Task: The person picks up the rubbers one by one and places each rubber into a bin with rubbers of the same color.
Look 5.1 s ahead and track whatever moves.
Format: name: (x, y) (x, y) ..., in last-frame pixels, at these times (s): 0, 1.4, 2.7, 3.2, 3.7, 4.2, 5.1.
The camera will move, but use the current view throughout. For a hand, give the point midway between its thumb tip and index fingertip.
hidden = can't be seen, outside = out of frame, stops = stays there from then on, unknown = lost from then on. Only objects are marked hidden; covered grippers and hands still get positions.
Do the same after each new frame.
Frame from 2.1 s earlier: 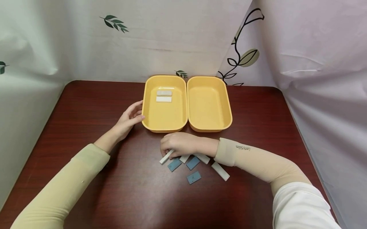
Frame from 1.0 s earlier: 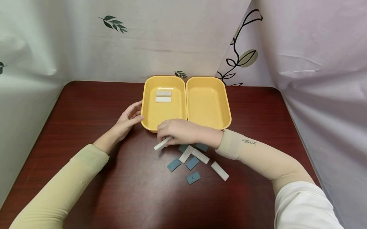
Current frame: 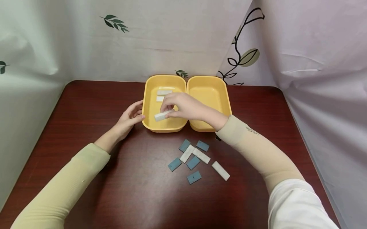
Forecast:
white rectangular rubber: (164, 115) (166, 98) (166, 104) stops
right hand: (161, 115) (163, 96) (162, 102) stops

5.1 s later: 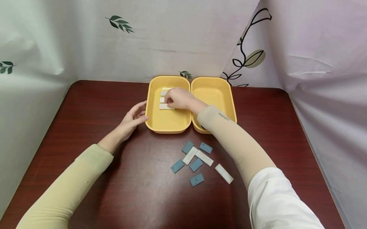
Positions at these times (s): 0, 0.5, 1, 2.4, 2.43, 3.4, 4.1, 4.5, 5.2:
right hand: (164, 104) (164, 105) (164, 106) (164, 105) (164, 105) (161, 100) (169, 118) (173, 131) (181, 149)

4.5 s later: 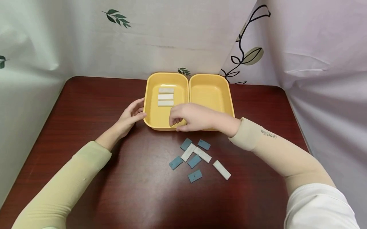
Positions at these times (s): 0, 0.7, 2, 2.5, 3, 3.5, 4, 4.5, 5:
right hand: (172, 128) (179, 147) (182, 157) (183, 157) (183, 157) (184, 157) (185, 157) (185, 155) (183, 150)

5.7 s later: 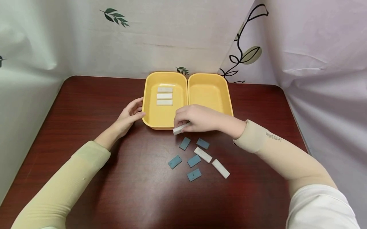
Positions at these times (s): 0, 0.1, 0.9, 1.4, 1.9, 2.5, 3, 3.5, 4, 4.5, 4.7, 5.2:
white rectangular rubber: (182, 128) (181, 125) (173, 113) (167, 112) (165, 111) stops
right hand: (176, 129) (175, 127) (165, 114) (161, 113) (159, 110) stops

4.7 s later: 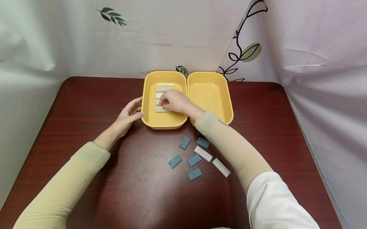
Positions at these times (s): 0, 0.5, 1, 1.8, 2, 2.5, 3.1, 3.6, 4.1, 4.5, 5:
right hand: (158, 106) (159, 108) (159, 110) (159, 109) (159, 109) (159, 109) (156, 104) (158, 102) (165, 111) (176, 122) (189, 137)

